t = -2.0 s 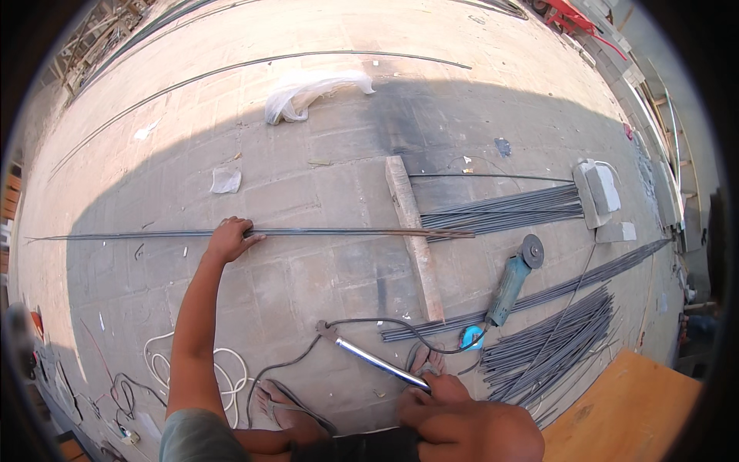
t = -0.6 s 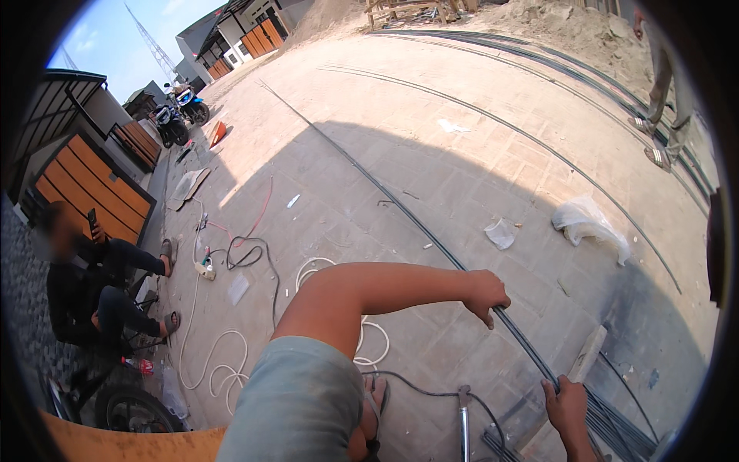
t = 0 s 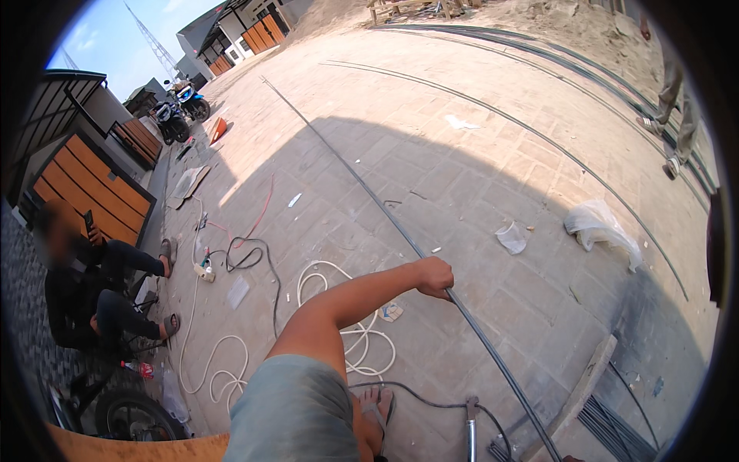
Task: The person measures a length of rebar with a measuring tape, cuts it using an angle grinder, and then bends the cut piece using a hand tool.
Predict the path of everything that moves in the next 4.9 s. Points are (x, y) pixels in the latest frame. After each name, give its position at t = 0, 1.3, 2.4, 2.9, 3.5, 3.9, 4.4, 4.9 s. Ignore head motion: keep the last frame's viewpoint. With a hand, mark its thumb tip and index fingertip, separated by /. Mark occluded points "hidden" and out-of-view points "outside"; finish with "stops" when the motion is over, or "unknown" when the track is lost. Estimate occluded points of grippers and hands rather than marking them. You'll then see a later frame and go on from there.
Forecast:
bunch of long rebar rods: (418, 251) (417, 263) (442, 289) (551, 382) (547, 401) (579, 399) (599, 396) (590, 389)
left hand: (448, 300)/(437, 287) (464, 326)/(452, 317) (468, 335)/(463, 324) (452, 314)/(444, 305) (423, 289)/(408, 274) (469, 312)/(447, 296) (565, 376)/(547, 360) (563, 380)/(562, 370)
right hand: outside (560, 459)/outside outside (581, 432)/(592, 434) (578, 437)/(586, 437) (615, 437)/(621, 436) (592, 402)/(594, 396) (600, 407)/(599, 402)

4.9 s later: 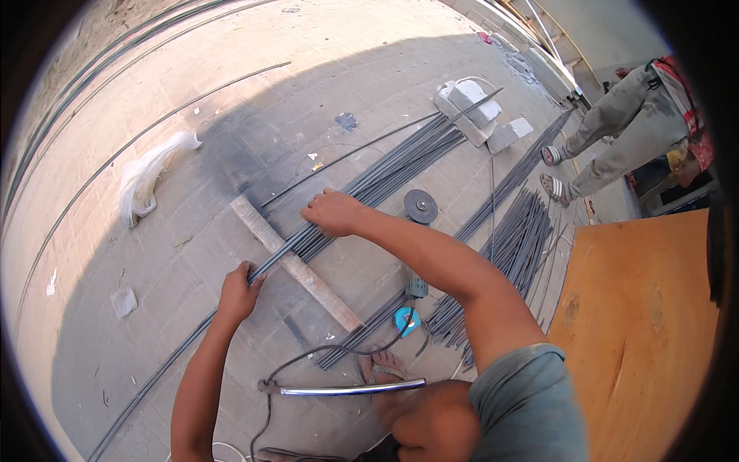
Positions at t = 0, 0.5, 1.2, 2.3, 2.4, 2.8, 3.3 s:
bunch of long rebar rods: (256, 274) (218, 310) (244, 288) stops
blue tape measure: (406, 320) (406, 320) (416, 313) (277, 325) (279, 327) (323, 299) (295, 327)
left hand: (264, 276)/(255, 274) (268, 282)/(256, 271) (244, 310)/(231, 289) (265, 332)/(265, 317) (278, 340)/(266, 325) (271, 343)/(208, 307) (305, 362)/(283, 340)
right hand: (322, 220)/(317, 219) (359, 257)/(364, 245) (401, 328)/(429, 309) (283, 355)/(274, 319) (276, 347)/(270, 315) (301, 287)/(306, 281) (283, 336)/(291, 332)

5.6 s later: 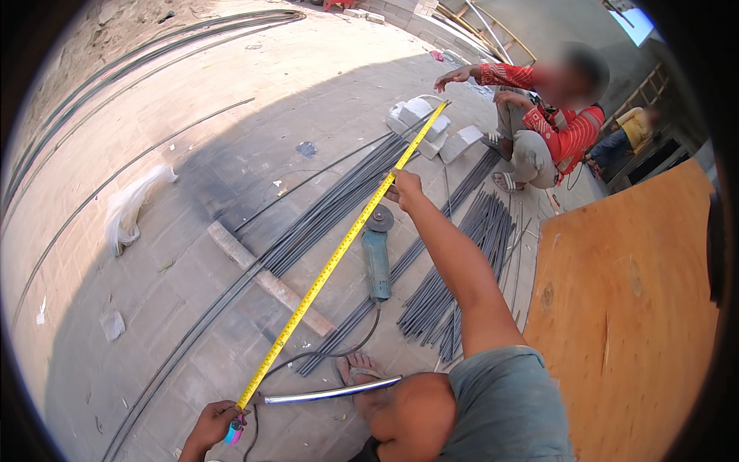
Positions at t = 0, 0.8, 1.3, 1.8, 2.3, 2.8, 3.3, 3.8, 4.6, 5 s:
bunch of long rebar rods: (217, 306) (217, 306) (217, 306) (217, 306) (217, 306) (217, 306) (217, 306) (217, 306) (209, 322) (209, 321)
blue tape measure: (234, 431) (253, 382) (225, 376) (221, 373) (209, 362) (207, 356) (208, 353) (209, 352) (217, 352) (217, 350)
left hand: (238, 411)/(245, 415) (258, 357)/(266, 364) (234, 354)/(240, 361) (227, 352)/(232, 358) (211, 339)/(215, 346) (208, 336)/(208, 341) (209, 331)/(204, 334) (208, 332)/(203, 333) (213, 333)/(210, 336) (213, 332)/(210, 336)
right hand: (392, 169)/(387, 173) (390, 170)/(385, 174) (371, 184)/(367, 188) (363, 191)/(362, 194) (349, 209)/(353, 214) (321, 245)/(329, 247) (318, 257)/(325, 258) (265, 275)/(268, 268) (232, 299)/(233, 295) (230, 299)/(236, 295)

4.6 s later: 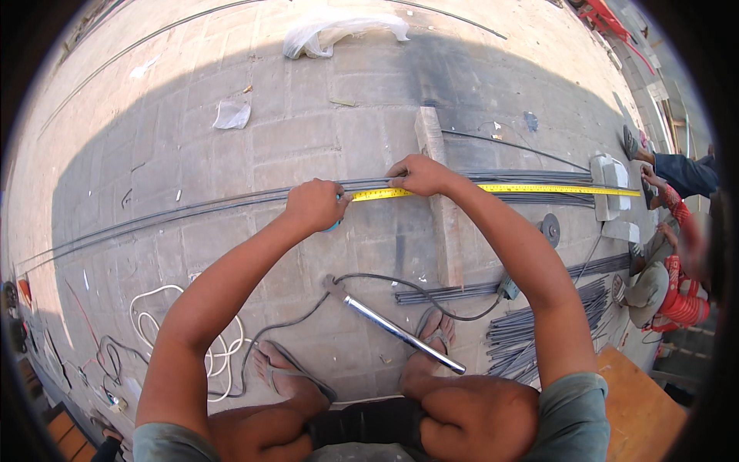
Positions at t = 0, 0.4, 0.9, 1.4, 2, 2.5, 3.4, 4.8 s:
blue tape measure: (333, 218) (334, 217) (321, 220) (311, 220) (400, 227) (411, 229) (415, 234) (348, 282)
left hand: (347, 199)/(336, 198) (348, 198)/(337, 198) (345, 199)/(331, 199) (344, 199)/(330, 198) (425, 205)/(412, 204) (428, 207)/(416, 207) (436, 215)/(424, 211) (365, 288)/(372, 254)
right hand: (391, 184)/(390, 180) (390, 183)/(392, 183) (392, 185)/(391, 186) (390, 185)/(390, 184) (461, 185)/(462, 190) (465, 184)/(467, 191) (469, 175)/(468, 171) (484, 220)/(465, 214)

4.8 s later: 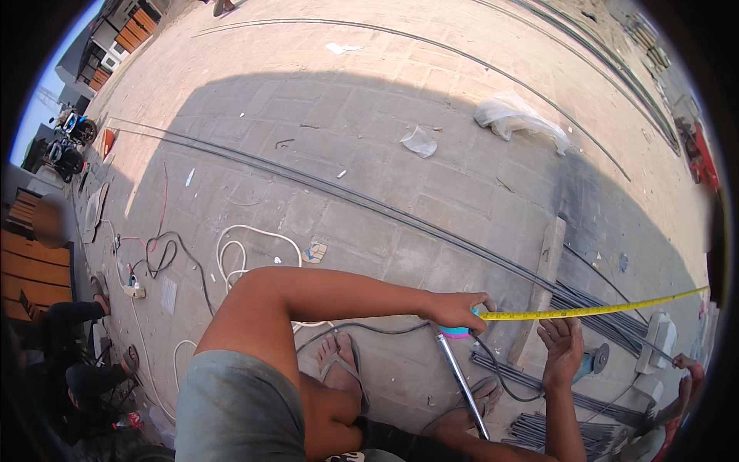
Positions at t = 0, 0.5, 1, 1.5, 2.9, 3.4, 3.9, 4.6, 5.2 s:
blue tape measure: (458, 325) (438, 287) (421, 271) stops
teal angle grinder: (585, 364) (585, 364) (580, 375) (614, 367) (610, 371) (610, 375) (599, 366) (609, 333) (594, 337)
left hand: (477, 334)/(489, 312) (441, 296)/(460, 253) (448, 306)/(461, 292) (566, 395)/(566, 370) (547, 398)/(570, 376) (520, 406)/(531, 381) (562, 395)/(549, 401) (559, 378)/(558, 349) (541, 322)/(552, 290)
right hand: (576, 325)/(563, 315) (506, 391)/(512, 390) (568, 374)/(566, 382) (598, 369)/(589, 358) (608, 368)/(609, 356) (611, 370)/(611, 359) (596, 373)/(597, 343) (575, 335)/(586, 334) (561, 345)/(570, 340)

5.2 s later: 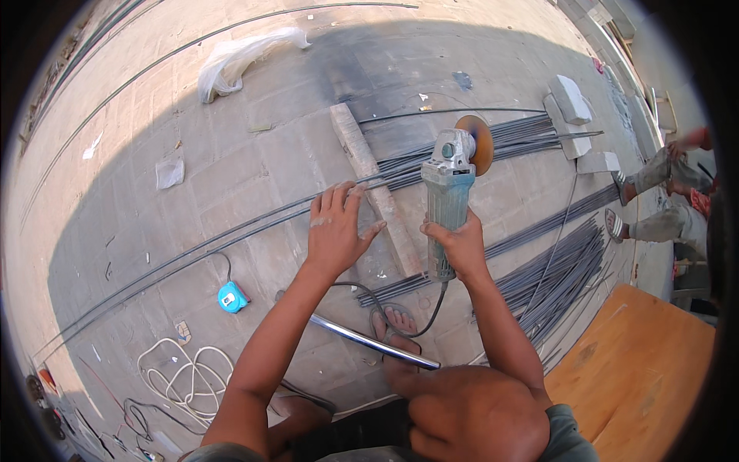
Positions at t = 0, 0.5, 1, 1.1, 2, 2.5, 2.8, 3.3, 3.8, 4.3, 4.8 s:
bunch of long rebar rods: (289, 211) (279, 216) (310, 200) (310, 200) (296, 207) stops
teal angle grinder: (449, 194) (399, 216) (366, 206) (368, 206) (365, 203) (364, 204) (366, 205) (367, 205) (368, 205) (371, 205) (377, 209)
left hand: (380, 225)/(361, 189) (332, 200)/(321, 193) stops
right hand: (425, 227)/(435, 211) (382, 246)/(400, 225) (360, 246)/(386, 228) (362, 246)/(388, 227) (359, 243)/(385, 224) (360, 242)/(384, 226) (360, 242)/(384, 227) (361, 242)/(386, 227) (361, 241)/(386, 227) (363, 241)/(388, 224) (369, 247)/(391, 230)

